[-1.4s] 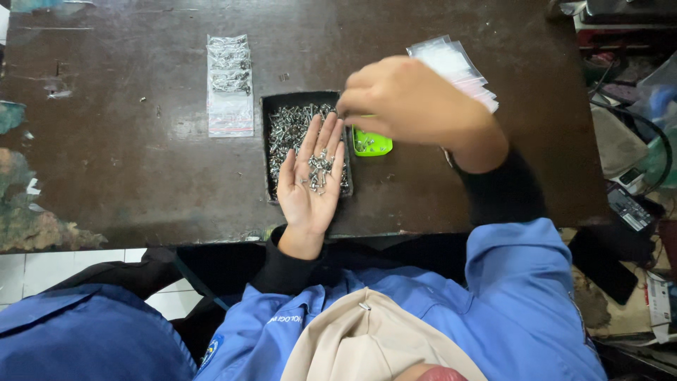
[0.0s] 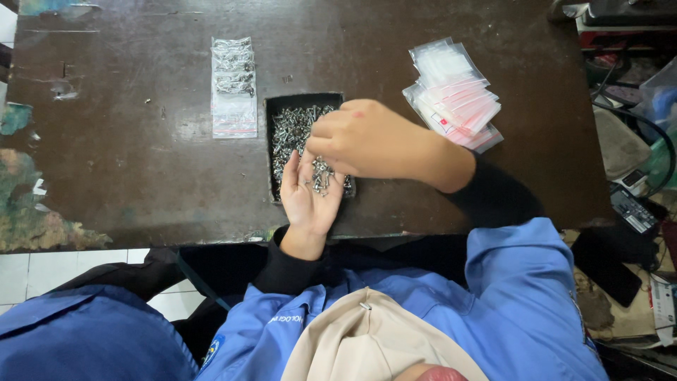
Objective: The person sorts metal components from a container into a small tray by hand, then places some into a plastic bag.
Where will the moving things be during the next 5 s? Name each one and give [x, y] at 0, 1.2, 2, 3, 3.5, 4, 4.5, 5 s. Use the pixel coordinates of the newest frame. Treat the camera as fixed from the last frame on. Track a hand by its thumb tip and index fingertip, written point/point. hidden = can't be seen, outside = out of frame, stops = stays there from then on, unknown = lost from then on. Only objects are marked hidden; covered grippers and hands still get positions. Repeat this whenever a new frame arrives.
handful of small metal screws: [320, 176] [315, 186] [315, 190] [309, 178] [322, 167] stops
left hand: [295, 154]/[317, 129] [295, 149]/[322, 117] [299, 150]/[315, 118] [287, 144]/[301, 118] [314, 139]/[311, 109] [296, 144]/[312, 117] [299, 142]/[315, 116] [303, 144]/[320, 115]
right hand: [325, 151]/[327, 152] [324, 184]/[314, 172] [310, 169]/[315, 172] [367, 112]/[391, 104] [330, 146]/[338, 145] [328, 154]/[324, 147] [331, 148]/[331, 133] [375, 114]/[387, 114]

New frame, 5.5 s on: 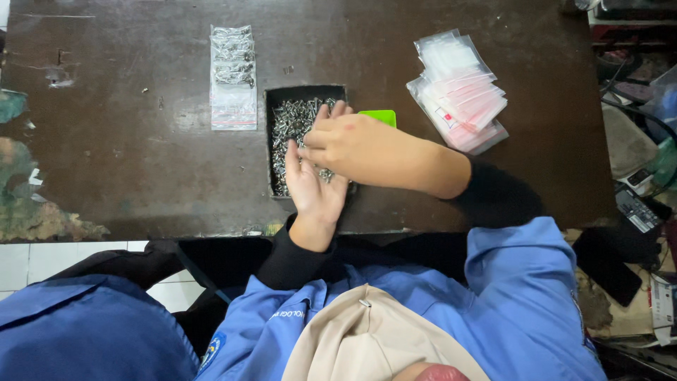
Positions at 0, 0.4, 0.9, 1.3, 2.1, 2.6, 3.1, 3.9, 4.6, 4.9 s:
left hand: [293, 137]/[325, 105] [290, 142]/[315, 107] [295, 139]/[318, 109] [297, 140]/[320, 110] [294, 141]/[318, 110] [296, 141]/[320, 108] [299, 141]/[323, 109] [299, 139]/[323, 108] stops
right hand: [322, 156]/[319, 152] [320, 151]/[318, 156] [364, 128]/[382, 116] [370, 119]/[398, 112] [326, 163]/[324, 161] [333, 149]/[327, 154] [344, 146]/[335, 151] [361, 112]/[379, 116] [318, 155]/[318, 158] [318, 156]/[315, 160]

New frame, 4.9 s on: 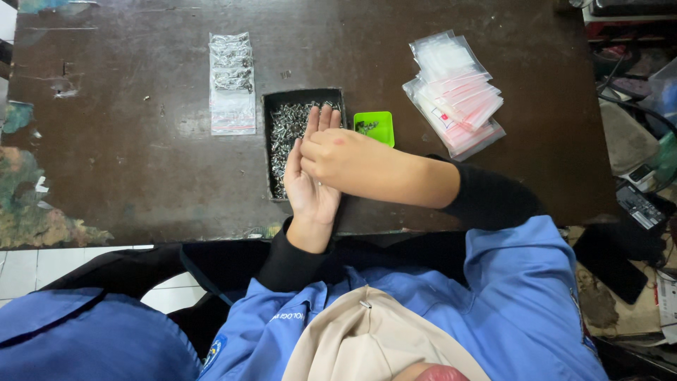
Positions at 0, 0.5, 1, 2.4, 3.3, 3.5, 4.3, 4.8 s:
small green plastic tray: [374, 128] [374, 128] [374, 128] [374, 128] [374, 128] [374, 128] [382, 122] [403, 117]
left hand: [299, 140]/[315, 109] [306, 143]/[319, 124] [295, 143]/[310, 112] [289, 145]/[304, 113] [285, 147]/[301, 114] stops
right hand: [315, 157]/[312, 161] [353, 131]/[362, 141] [382, 121]/[383, 111] [383, 119]/[390, 118] [394, 156]/[399, 139] [397, 156]/[399, 149] [375, 148]/[375, 90] [353, 134]/[360, 137]

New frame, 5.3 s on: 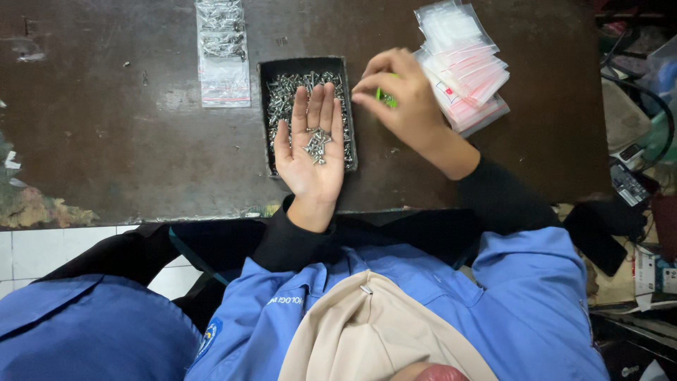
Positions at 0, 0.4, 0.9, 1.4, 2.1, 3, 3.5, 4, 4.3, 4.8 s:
small green plastic tray: [387, 98] [387, 98] [381, 103] [372, 108] hidden [367, 116] stops
left hand: [284, 120]/[302, 91] [281, 123]/[298, 85] [279, 126]/[296, 87] [281, 126]/[299, 87] [286, 121]/[316, 78] [290, 117]/[314, 80] stops
right hand: [350, 94]/[359, 90] [342, 127]/[343, 124] [378, 133]/[364, 55] [368, 138]/[358, 61] [334, 133]/[329, 126] [374, 96]/[402, 95] [323, 125]/[322, 124] [345, 131]/[352, 112] [384, 76]/[401, 67] [343, 103]/[346, 95]

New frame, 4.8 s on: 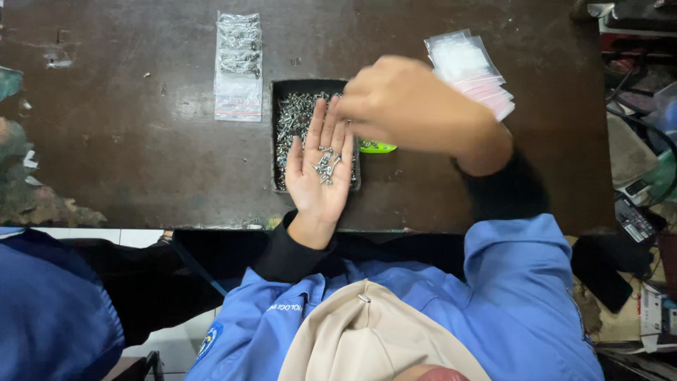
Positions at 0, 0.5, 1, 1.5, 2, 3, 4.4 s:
handful of small metal screws: [327, 165] [325, 172] [328, 165] [327, 165] [322, 182] [321, 178] [326, 165]
right hand: [351, 126]/[354, 118] [336, 161]/[335, 151] [364, 132]/[370, 130] [349, 135]/[351, 132] [325, 182]/[324, 170] [327, 183]/[337, 164] [380, 119]/[385, 118]

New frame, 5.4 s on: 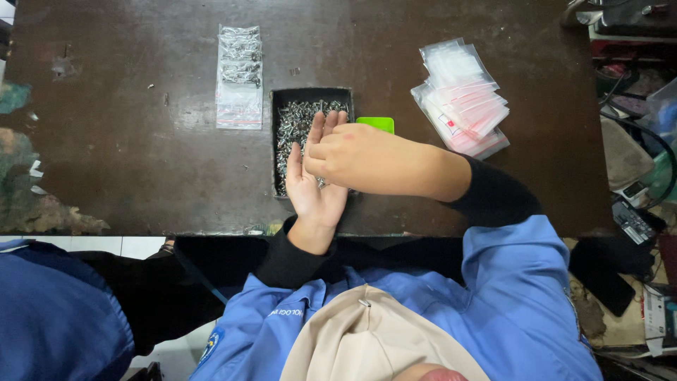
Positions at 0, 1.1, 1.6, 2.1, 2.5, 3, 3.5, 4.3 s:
right hand: [325, 164]/[329, 165] [318, 177]/[322, 169] [323, 172]/[328, 163] [362, 139]/[364, 130] [371, 127]/[381, 125] [328, 164]/[331, 159] [312, 175]/[319, 165] [376, 118]/[376, 113]

